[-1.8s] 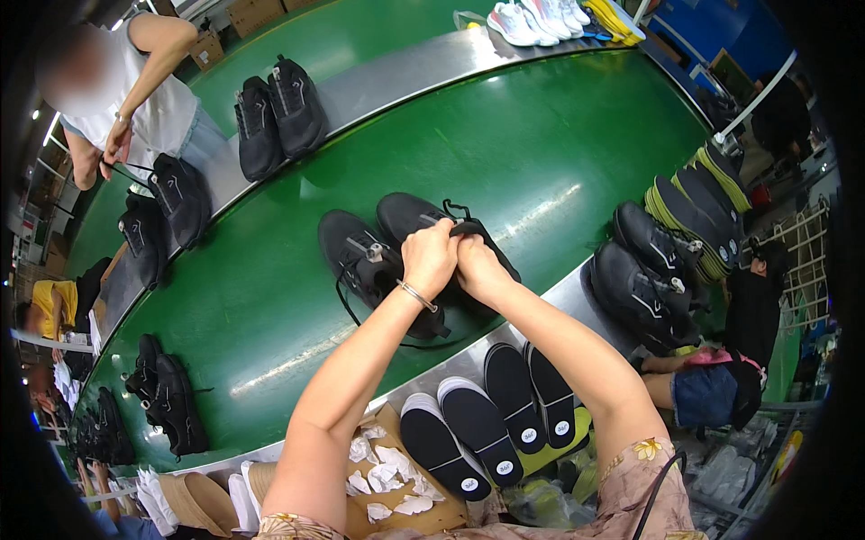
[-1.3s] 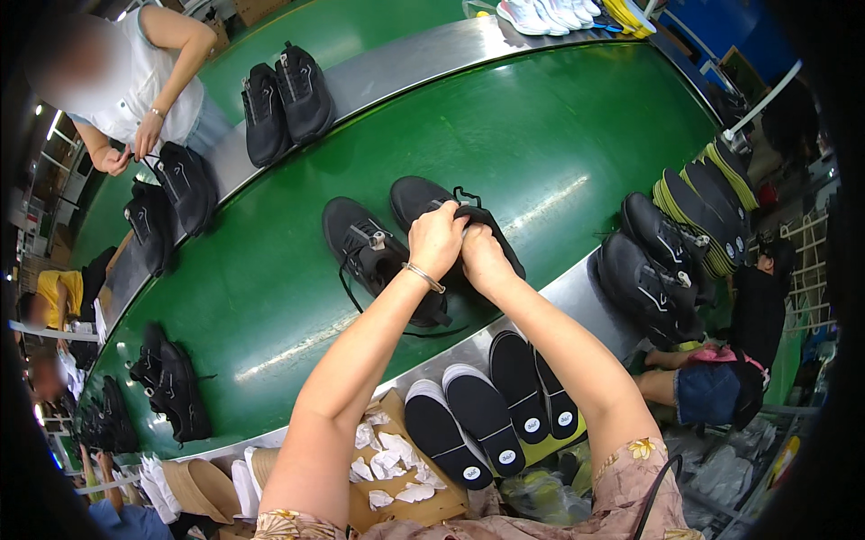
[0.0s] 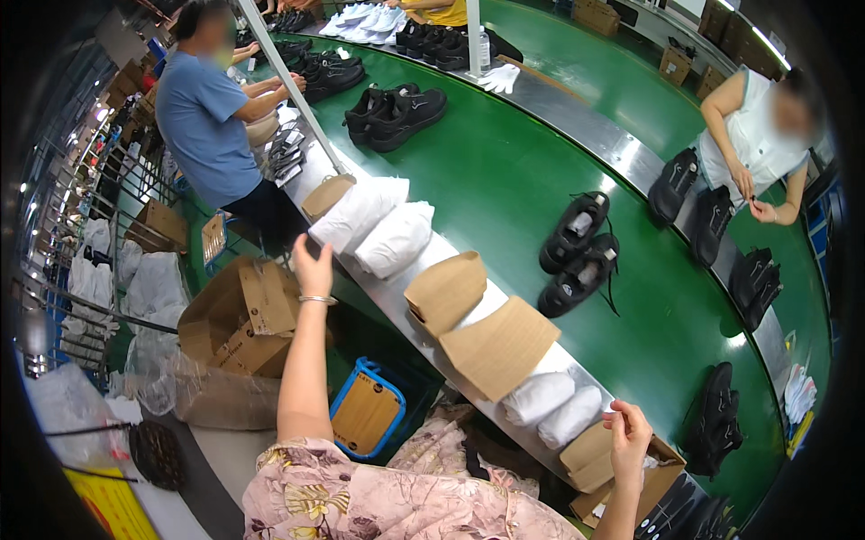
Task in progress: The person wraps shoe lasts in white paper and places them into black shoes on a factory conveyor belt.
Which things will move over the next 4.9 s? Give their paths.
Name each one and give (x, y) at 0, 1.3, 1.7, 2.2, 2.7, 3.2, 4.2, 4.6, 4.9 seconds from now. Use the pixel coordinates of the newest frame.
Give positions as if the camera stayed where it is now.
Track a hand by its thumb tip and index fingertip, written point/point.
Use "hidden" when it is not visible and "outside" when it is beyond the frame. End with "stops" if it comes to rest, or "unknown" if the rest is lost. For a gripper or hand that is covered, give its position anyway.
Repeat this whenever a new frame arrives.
black sneaker with loose lace: (705, 418) (705, 418) (705, 418) (705, 418) (705, 418) (707, 394) (702, 381) (695, 391) (713, 402)
white paper-wrapped shoe last: (354, 216) (592, 364) (668, 419) (695, 458) (719, 447) (710, 422) hidden hidden hidden
left hand: (334, 245)/(310, 235) (628, 352)/(635, 336) (706, 420)/(704, 411) (717, 424)/(704, 431) (707, 388)/(705, 392) (712, 406)/(720, 397) (721, 401)/(721, 396) (723, 398)/(721, 392) (734, 392)/(745, 365)
right hand: (618, 415)/(615, 407) (630, 385)/(612, 366) (679, 447)/(670, 436) (689, 479)/(696, 484) (709, 458)/(724, 452) (704, 436)/(720, 433) (695, 407)/(702, 401) (702, 404)/(705, 400) (744, 473)/(748, 466)

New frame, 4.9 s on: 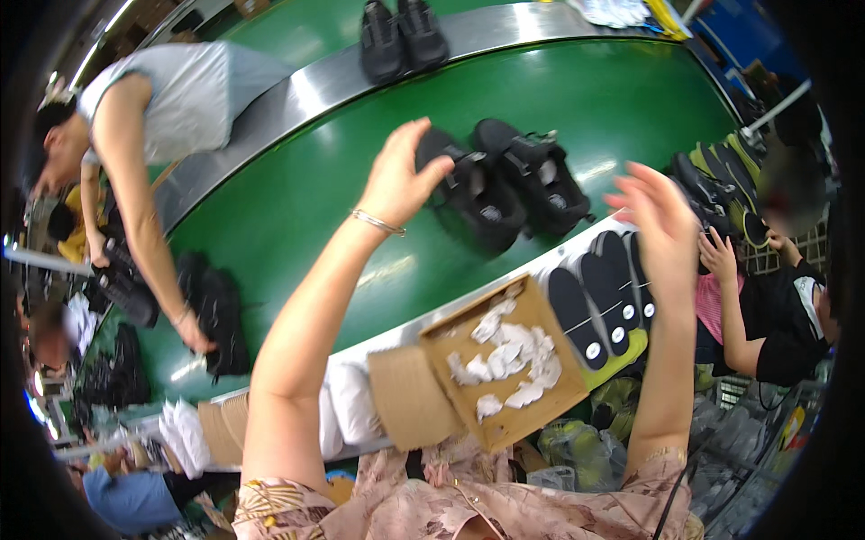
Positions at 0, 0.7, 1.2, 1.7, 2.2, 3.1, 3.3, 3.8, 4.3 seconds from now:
black sneaker with loose lace: (469, 190) (431, 230) stops
brown cardboard shoe last: hidden hidden hidden (386, 396) (381, 366) (404, 509) (409, 500) (404, 493) (419, 486)
left hand: (447, 168)/(419, 129) (336, 459)/(323, 439) (350, 447)/(335, 430) (374, 399)/(375, 377) (379, 349)/(394, 352) (382, 502)/(399, 498) (394, 495)/(409, 490) (392, 487)/(401, 478) (410, 478)/(413, 477)
right hand: (632, 196)/(628, 173) (359, 441)/(366, 427) (361, 435)/(358, 420) (419, 395)/(427, 380) (412, 369)/(420, 346) (380, 522)/(421, 522) (424, 528)/(447, 517) (491, 472)/(493, 472) (487, 494)/(488, 489)

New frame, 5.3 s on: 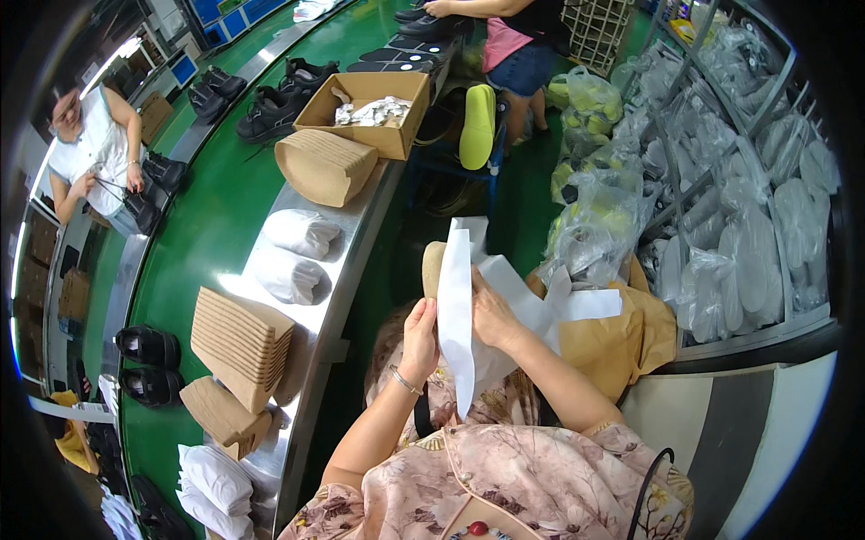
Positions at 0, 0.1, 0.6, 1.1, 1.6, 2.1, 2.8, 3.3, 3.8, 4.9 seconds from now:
brown cardboard shoe last: (435, 281) (425, 282) (409, 277) (408, 272) (415, 283) (417, 274) (404, 262) (403, 265) (409, 261) (396, 264)
white wrapping paper sheet: (473, 313) (471, 318) (465, 311) (445, 324) (456, 292) (463, 291) (437, 296) (432, 310) (427, 309) (407, 288)
left hand: (432, 299)/(444, 300) (419, 297)/(430, 305) (419, 307)/(427, 301) (421, 310)/(430, 301) (427, 309)/(434, 314) (435, 312)/(438, 307) (433, 306)/(438, 291) (431, 316)/(440, 309) (432, 316)/(438, 306) (377, 284)/(394, 274)
right hand: (457, 306)/(457, 276) (462, 318)/(460, 296) (428, 307)/(439, 279) (425, 297)/(426, 274) (440, 254)/(435, 252) (466, 238)/(433, 247) (405, 287)/(401, 212) (402, 314)/(404, 215) (406, 308)/(403, 221) (437, 253)/(423, 241)

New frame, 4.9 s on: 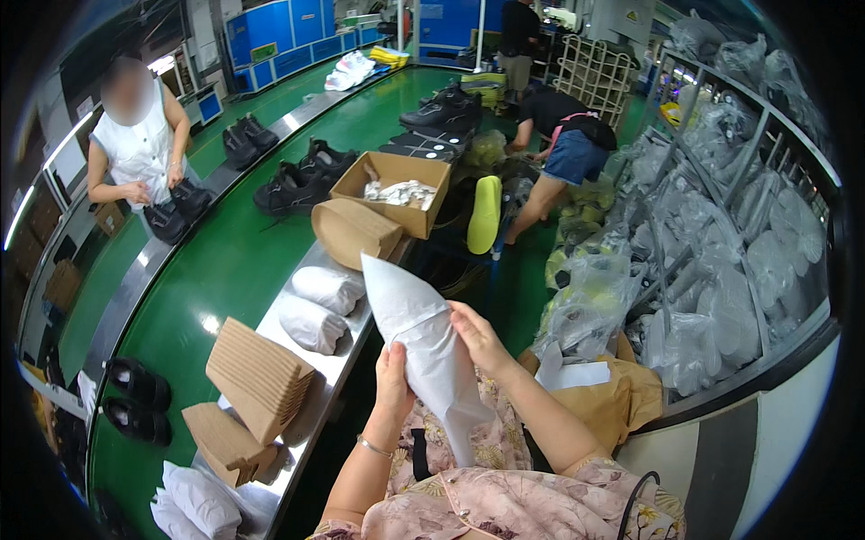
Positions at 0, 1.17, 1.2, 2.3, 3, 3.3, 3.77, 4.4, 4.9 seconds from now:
brown cardboard shoe last: (416, 324) (413, 328) (415, 325) (408, 316) (405, 312) (414, 310) (426, 309) (423, 334) (423, 356)
white wrapping paper sheet: (426, 344) (425, 347) (426, 346) (411, 319) (405, 312) (414, 310) (426, 309) (423, 334) (423, 356)
left hand: (398, 340)/(412, 334) (394, 339)/(428, 330) (398, 336)/(430, 329) (365, 317)/(404, 291) (366, 313)/(414, 292) (412, 330)/(430, 304) (442, 320)/(440, 308) (382, 327)/(349, 305) (358, 316)/(373, 314)
right hand: (455, 315)/(442, 306) (447, 308)/(436, 304) (449, 308)/(437, 305) (447, 336)/(446, 340) (467, 313)/(459, 303) (470, 312)/(457, 309) (487, 344)/(493, 308) (459, 370)/(480, 328) (446, 395)/(474, 349)

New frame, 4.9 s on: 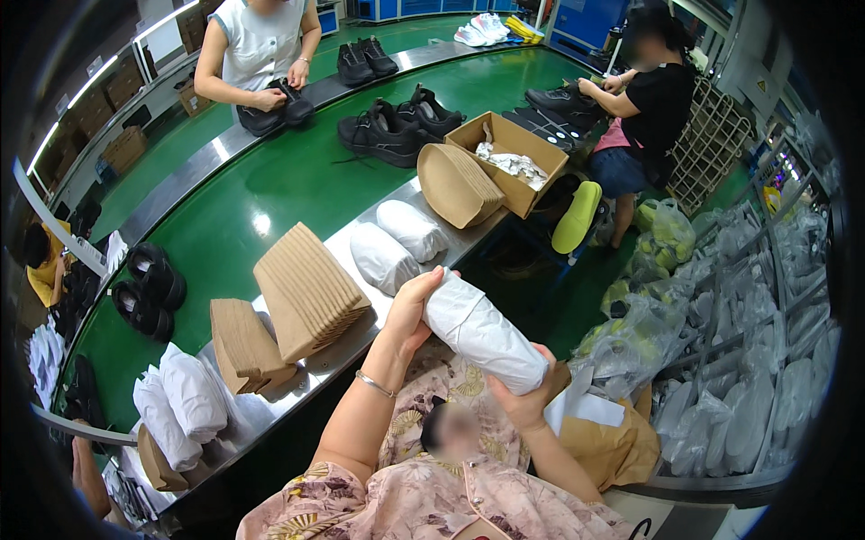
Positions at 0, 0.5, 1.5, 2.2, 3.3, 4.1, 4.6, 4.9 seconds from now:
brown cardboard shoe last: (484, 333) (484, 277) (413, 228) stops
white wrapping paper sheet: (484, 333) (484, 277) (413, 228) stops
brown cardboard shoe last: hidden hidden hidden (330, 276) (495, 343) (502, 364) (503, 357) (502, 341)
white wrapping paper sheet: hidden hidden hidden hidden (585, 404) (537, 423) (547, 417) (571, 405)
left hand: (438, 271)/(452, 273) (423, 228)/(451, 226) (421, 308)/(400, 277) (340, 282)/(329, 270) (472, 316)/(481, 329) (487, 342)/(488, 352) (490, 338)/(489, 344) (487, 328)/(488, 336)
right hand: (488, 380)/(533, 346) (491, 323)/(522, 293) (426, 267)/(464, 224) (326, 251)/(319, 257) (519, 340)/(505, 338) (559, 400)/(557, 403) (571, 408)/(570, 406) (601, 383)/(605, 374)

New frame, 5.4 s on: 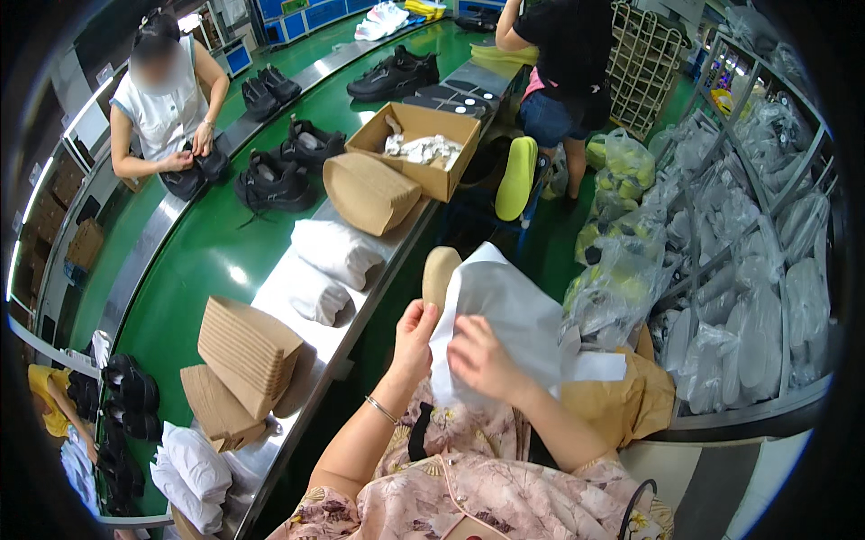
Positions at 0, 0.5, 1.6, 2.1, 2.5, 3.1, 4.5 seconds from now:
brown cardboard shoe last: (439, 286) (412, 301) (418, 297) (440, 290) (460, 306) (434, 321) (421, 262)
white wrapping paper sheet: (497, 324) (467, 341) (451, 348) (497, 344) (522, 325) (495, 339) (415, 270)
left hand: (434, 305)/(441, 307) (407, 325)/(415, 320) (430, 347)/(431, 330) (403, 333)/(396, 305) (452, 330)/(442, 309) (409, 303)/(413, 299) (398, 303)/(408, 283)
right hand: (452, 357)/(449, 337) (425, 334)/(421, 290) (424, 345)/(439, 280) (448, 332)/(465, 266) (450, 337)/(438, 275) (448, 346)/(436, 280) (407, 290)/(447, 230)

